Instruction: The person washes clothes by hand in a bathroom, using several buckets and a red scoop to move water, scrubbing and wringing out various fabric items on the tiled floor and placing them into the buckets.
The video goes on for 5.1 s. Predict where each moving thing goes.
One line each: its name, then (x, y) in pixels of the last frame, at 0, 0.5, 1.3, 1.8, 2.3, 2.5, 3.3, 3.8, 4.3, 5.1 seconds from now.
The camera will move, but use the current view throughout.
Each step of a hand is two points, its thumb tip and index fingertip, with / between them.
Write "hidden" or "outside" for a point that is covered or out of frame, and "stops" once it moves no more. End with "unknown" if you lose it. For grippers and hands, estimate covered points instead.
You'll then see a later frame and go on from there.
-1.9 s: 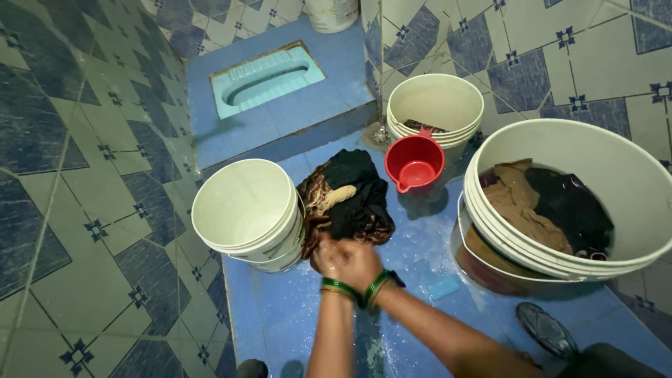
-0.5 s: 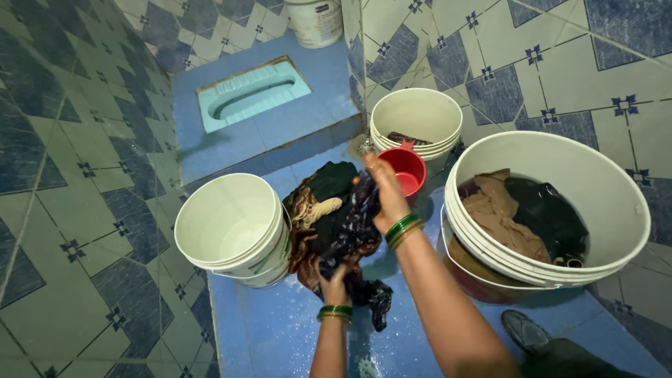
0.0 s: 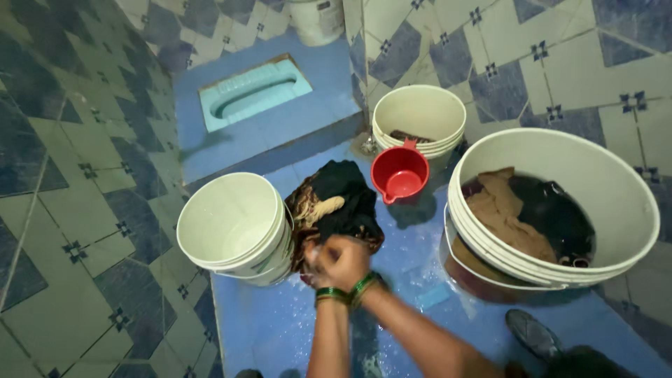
dark purple patterned cloth: (328, 255) (347, 269) (303, 267) (320, 270) (305, 305) (325, 263) (354, 262) (356, 261) (344, 251) (391, 209)
tan garment with anchor print: (504, 213) (504, 213) (504, 213) (504, 213) (504, 213) (504, 213) (504, 213) (504, 213) (504, 213) (513, 189)
left hand: (316, 244)/(337, 238) (312, 248)/(319, 243) (310, 252)/(329, 251) (333, 250)/(349, 245) (307, 261)/(322, 249) (311, 260)/(325, 246) (332, 246)/(350, 239) (365, 258)/(367, 255) (348, 238)/(340, 236) (507, 162)/(497, 143)
right hand: (320, 251)/(328, 253) (351, 234)/(377, 221) (310, 261)/(324, 258) (330, 252)/(339, 250) (316, 303)/(306, 285) (318, 253)/(332, 225) (347, 228)/(344, 225) (355, 236)/(350, 234) (350, 226)/(353, 218) (503, 164)/(507, 163)

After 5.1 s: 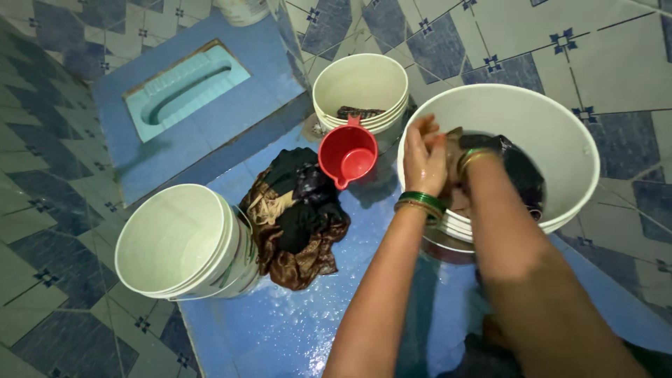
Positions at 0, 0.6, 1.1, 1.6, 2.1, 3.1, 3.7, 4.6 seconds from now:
tan garment with anchor print: (454, 158) (468, 119) (431, 123) (295, 251) (337, 285) (341, 278) (310, 283) (297, 312)
left hand: (435, 136)/(423, 118) (482, 155)/(429, 116) (404, 153)/(393, 139) (250, 239)/(256, 240) (292, 288)/(288, 285) (310, 278)/(296, 274) (290, 266)/(288, 270) (226, 294)/(216, 288)
right hand: (441, 134)/(445, 132) (504, 100)/(504, 105) (462, 107)/(447, 89) (303, 211)/(297, 200) (379, 264)/(379, 252) (375, 299)/(388, 271) (328, 274)/(326, 258) (340, 233)/(344, 236)

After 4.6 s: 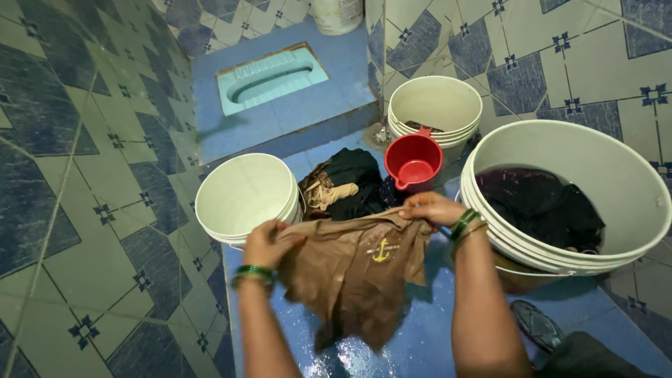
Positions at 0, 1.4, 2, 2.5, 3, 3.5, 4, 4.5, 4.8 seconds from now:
tan garment with anchor print: (355, 271) (371, 280) (371, 285) (376, 280) (388, 295) (397, 286) (394, 288) (394, 291) (385, 300)
blue soap bar: hidden (370, 250) (403, 244) (398, 242) (401, 250) (387, 256) (373, 262) (358, 268) (382, 254)
left hand: (300, 237)/(291, 231) (347, 325)/(334, 310) (346, 324)/(333, 308) (359, 322)/(356, 305) (354, 291)/(355, 277) (350, 322)/(337, 312) stops
right hand: (405, 214)/(406, 219) (378, 281)/(375, 272) (378, 284)/(376, 273) (400, 262)/(406, 245) (400, 264)/(407, 253) (364, 290)/(359, 275) (352, 299)/(350, 292) (362, 296)/(352, 283) (392, 260)/(387, 250)

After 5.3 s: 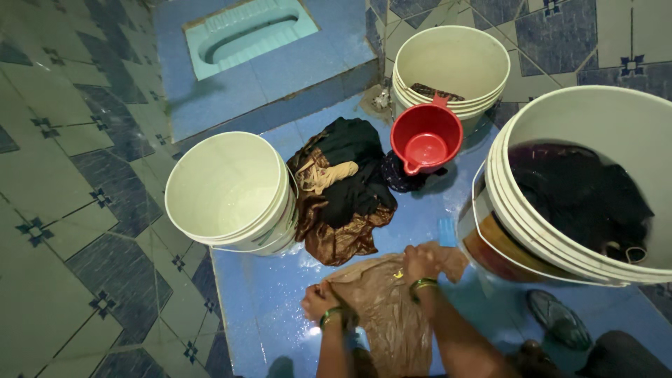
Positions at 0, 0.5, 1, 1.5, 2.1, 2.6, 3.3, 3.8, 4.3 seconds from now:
tan garment with anchor print: (388, 299) (375, 300) (380, 269) (364, 287) (359, 214) (371, 238) (337, 260) (341, 239) (364, 220)
left hand: (344, 286)/(334, 283) (357, 266)/(337, 269) (353, 237)/(363, 238) (318, 221)/(331, 220) (377, 267)/(363, 249) (354, 269)/(358, 265) (349, 241)/(352, 234) (339, 237)/(332, 230) (337, 226)/(336, 210)
right hand: (402, 258)/(401, 242) (358, 272)/(366, 257) (355, 233)/(361, 241) (328, 244)/(342, 241) (366, 163)/(365, 156) (363, 237)/(371, 225) (340, 255)/(339, 255) (347, 244)/(354, 241) (383, 203)/(383, 183)

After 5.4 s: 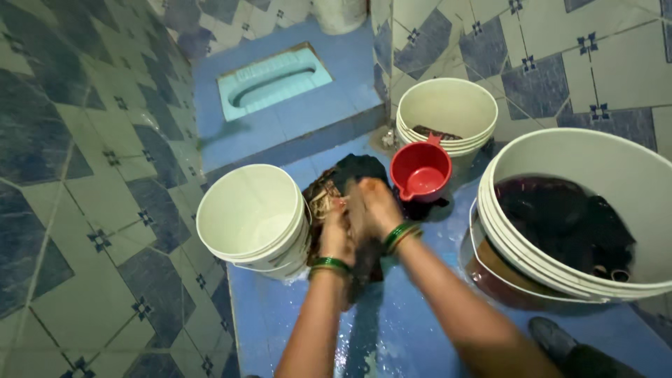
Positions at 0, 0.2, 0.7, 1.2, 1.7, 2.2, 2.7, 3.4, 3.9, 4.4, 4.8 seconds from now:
tan garment with anchor print: (357, 220) (341, 243) (347, 248) (372, 241) (354, 248) (344, 257) (369, 252) (370, 255) (378, 232) (397, 246) (382, 235)
left hand: (333, 203)/(345, 201) (326, 220)/(340, 225) (342, 224)/(357, 229) (377, 267)/(374, 254) (318, 228)/(350, 226) (316, 241)/(337, 236) (356, 236)/(370, 239) (398, 261)/(393, 258) (396, 243)/(384, 233) (413, 249)/(406, 238) (407, 244)/(371, 223)
right hand: (373, 182)/(369, 174) (338, 238)/(346, 229) (339, 220)/(357, 225) (399, 155)/(392, 185) (346, 246)/(345, 223) (322, 278)/(340, 276) (370, 222)/(369, 232) (351, 237)/(361, 239) (376, 199)/(372, 201) (376, 240)/(374, 227) (359, 230)/(375, 234)

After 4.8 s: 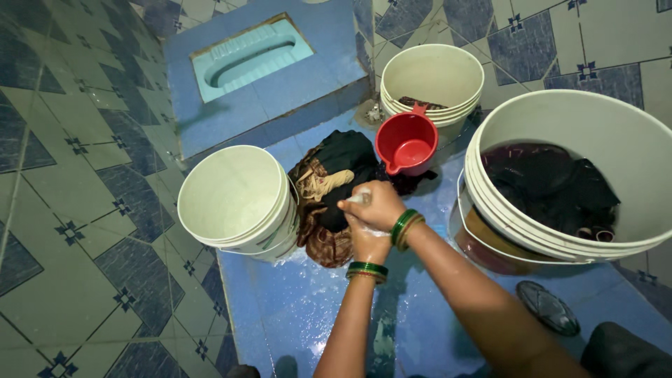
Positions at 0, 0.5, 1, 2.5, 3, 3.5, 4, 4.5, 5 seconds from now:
tan garment with anchor print: (364, 210) (356, 218) (336, 198) (364, 180) stops
black garment: (554, 193) (554, 193) (554, 193) (594, 185) (582, 166) (566, 164) (583, 168) (566, 174) (588, 166)
left hand: (392, 217)/(356, 198) (373, 221)/(349, 215) (345, 206)/(307, 201) (559, 191)/(544, 135) (546, 157)/(533, 127) (527, 145)/(522, 105) (556, 188)/(538, 115) (531, 169)/(529, 157) (549, 176)/(551, 136)
right hand: (341, 206)/(359, 210) (346, 203)/(358, 214) (357, 193)/(364, 188) (549, 159)/(546, 161) (571, 129)/(554, 138) (546, 173)/(551, 179) (547, 140)/(532, 142) (545, 167)/(544, 165) (579, 111)/(565, 137)

